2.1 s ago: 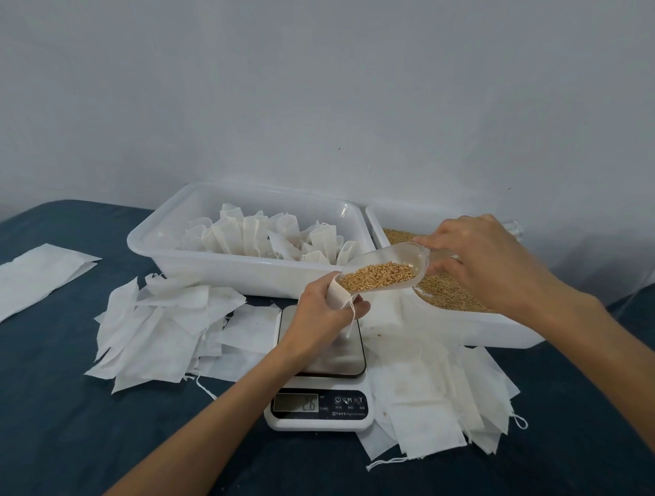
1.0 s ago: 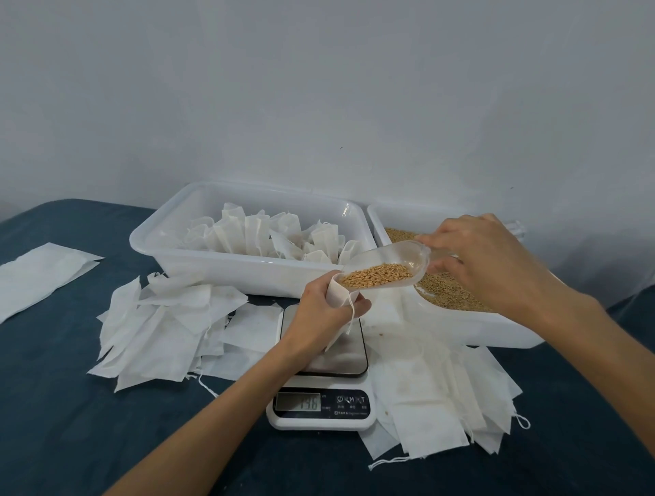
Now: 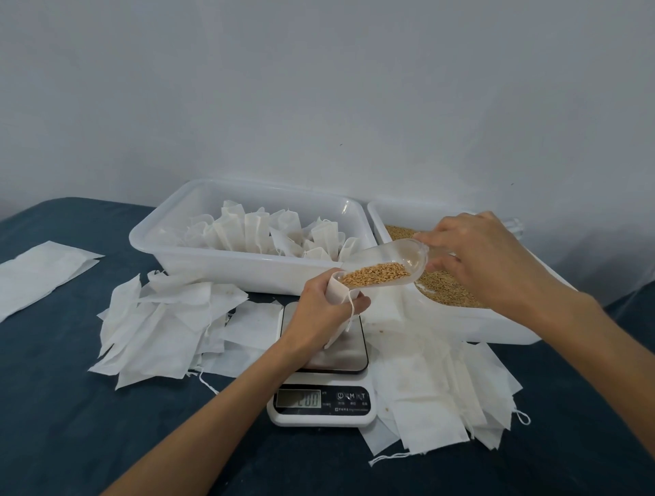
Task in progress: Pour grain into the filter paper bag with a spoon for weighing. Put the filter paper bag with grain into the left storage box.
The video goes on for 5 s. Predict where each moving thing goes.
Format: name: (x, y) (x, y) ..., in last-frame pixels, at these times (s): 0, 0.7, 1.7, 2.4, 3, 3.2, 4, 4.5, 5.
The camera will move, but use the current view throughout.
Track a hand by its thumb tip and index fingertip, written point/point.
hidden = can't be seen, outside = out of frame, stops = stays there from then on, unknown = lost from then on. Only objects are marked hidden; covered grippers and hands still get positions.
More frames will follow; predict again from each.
clear plastic scoop: (393, 264) (394, 264) (429, 236) (454, 289) stops
white filter paper bag: (341, 304) (341, 304) (336, 304) (340, 305) (323, 219) (305, 235) hidden hidden hidden
white filter paper bag: hidden hidden hidden hidden hidden hidden hidden (387, 305) (348, 292)
left hand: (366, 297)/(364, 287) (366, 294)/(362, 286) (365, 293)/(360, 281) (366, 294)/(364, 288) (324, 194)/(339, 209) (308, 227)/(310, 234) (425, 372)/(428, 344) (392, 304)/(401, 320) (351, 281)/(356, 292)
right hand: (425, 252)/(407, 233) (431, 255)/(413, 243) (442, 262)/(448, 249) (382, 276)/(377, 271) (380, 287)/(370, 282) (370, 293)/(361, 286) (435, 265)/(413, 264) (419, 268)/(406, 266) (349, 305)/(351, 292)

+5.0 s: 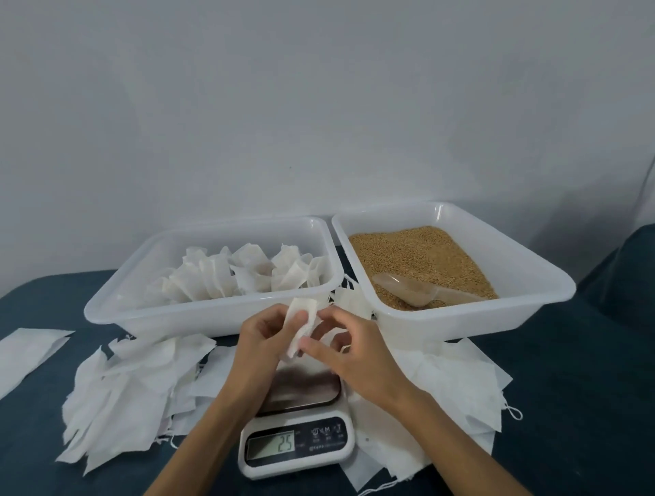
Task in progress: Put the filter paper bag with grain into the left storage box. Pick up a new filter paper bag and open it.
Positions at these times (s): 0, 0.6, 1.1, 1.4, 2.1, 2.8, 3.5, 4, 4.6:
white filter paper bag: (301, 322) (314, 316) (312, 320) (313, 322) (324, 309) (313, 312) (316, 314) (309, 328) (290, 322)
left hand: (303, 310)/(313, 320) (320, 327)/(313, 333) (303, 324)/(303, 337) (304, 321)/(303, 338) (302, 321)/(305, 320) (302, 327)/(308, 308) (289, 323)/(292, 307) (331, 343)/(317, 299) (322, 324)/(309, 316)
right hand: (301, 337)/(304, 322) (316, 328)/(322, 328) (331, 322)/(321, 320) (327, 330)/(312, 330) (333, 305)/(334, 319) (334, 305)/(336, 311) (328, 315)/(343, 343) (312, 283)/(325, 319) (428, 308)/(431, 290)

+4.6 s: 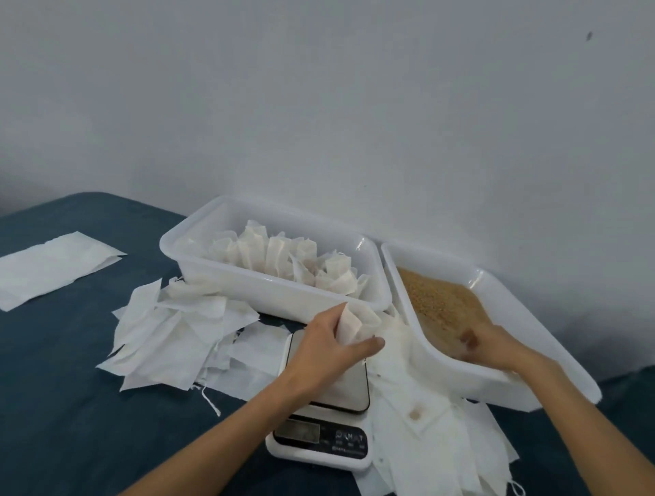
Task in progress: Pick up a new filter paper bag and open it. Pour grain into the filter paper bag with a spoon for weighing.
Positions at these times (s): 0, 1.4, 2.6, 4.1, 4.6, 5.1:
clear plastic scoop: (448, 335) (464, 309) (420, 321) (409, 318) stops
white filter paper bag: (354, 325) (357, 327) (359, 341) (349, 345) stops
right hand: (455, 361)/(461, 345) (476, 331)/(483, 330) (450, 331)/(439, 311) (446, 320)/(427, 303) stops

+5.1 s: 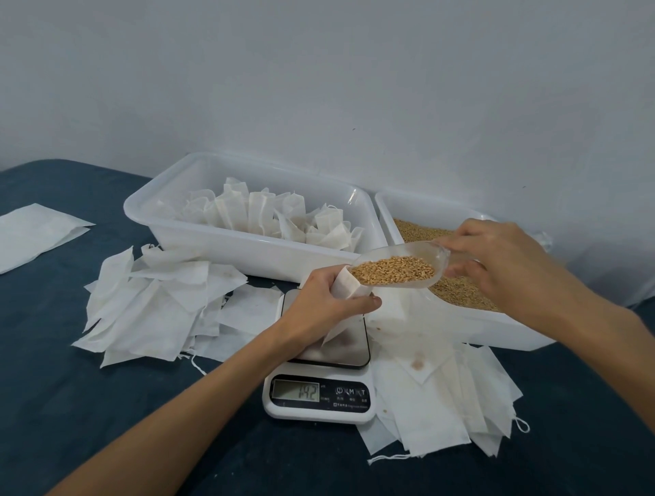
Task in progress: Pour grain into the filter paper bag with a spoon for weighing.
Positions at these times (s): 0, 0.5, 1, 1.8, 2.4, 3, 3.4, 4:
right hand: (447, 265)/(429, 249) (449, 265)/(426, 246) (447, 267)/(428, 248) (450, 264)/(428, 246) (446, 264)/(427, 244) (446, 268)/(427, 251) (439, 276)/(427, 263) (435, 277)/(427, 264)

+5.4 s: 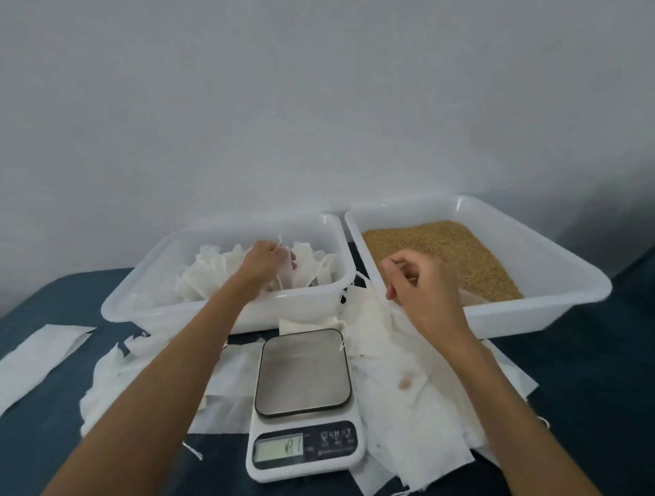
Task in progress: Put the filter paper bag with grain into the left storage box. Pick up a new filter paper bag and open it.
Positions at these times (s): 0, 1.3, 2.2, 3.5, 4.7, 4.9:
white filter paper bag: (280, 268) (264, 278) stops
white filter paper bag: hidden (314, 328) (325, 321) (321, 318) (313, 305) (316, 312)
left hand: (283, 250)/(294, 260) (293, 300)/(301, 309) (325, 318)/(326, 330) (311, 312)/(315, 325) (297, 311)/(296, 296) (299, 314)/(301, 299)
right hand: (385, 262)/(381, 270) (328, 310)/(330, 318) (326, 305)/(319, 310) (335, 320)/(316, 313) (326, 306)/(332, 316) (324, 309)/(355, 336)

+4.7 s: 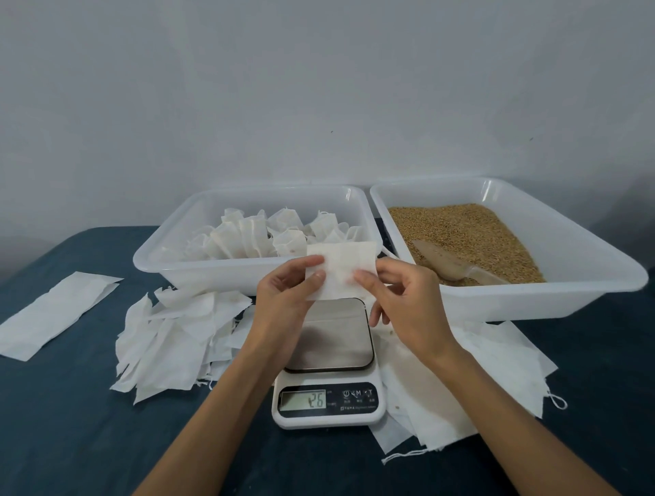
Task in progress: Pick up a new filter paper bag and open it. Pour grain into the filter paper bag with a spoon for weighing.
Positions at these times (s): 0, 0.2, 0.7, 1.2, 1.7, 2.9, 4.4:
clear plastic scoop: (449, 264) (449, 264) (449, 264) (452, 263) (454, 262) (449, 261) (406, 222)
white filter paper bag: (343, 270) (346, 277) (341, 283) (340, 296) (328, 296) (327, 294) (325, 291)
left hand: (325, 275)/(326, 260) (328, 278)/(330, 264) (309, 266)/(308, 254) (371, 301)/(361, 282) (360, 291)/(346, 279) (359, 291)/(349, 286) (355, 289)/(344, 282)
right hand: (357, 272)/(361, 283) (355, 273)/(385, 302) (361, 269)/(377, 299) (333, 249)/(337, 287) (465, 283)/(488, 277) (460, 260)/(473, 262) (426, 232)/(425, 226)

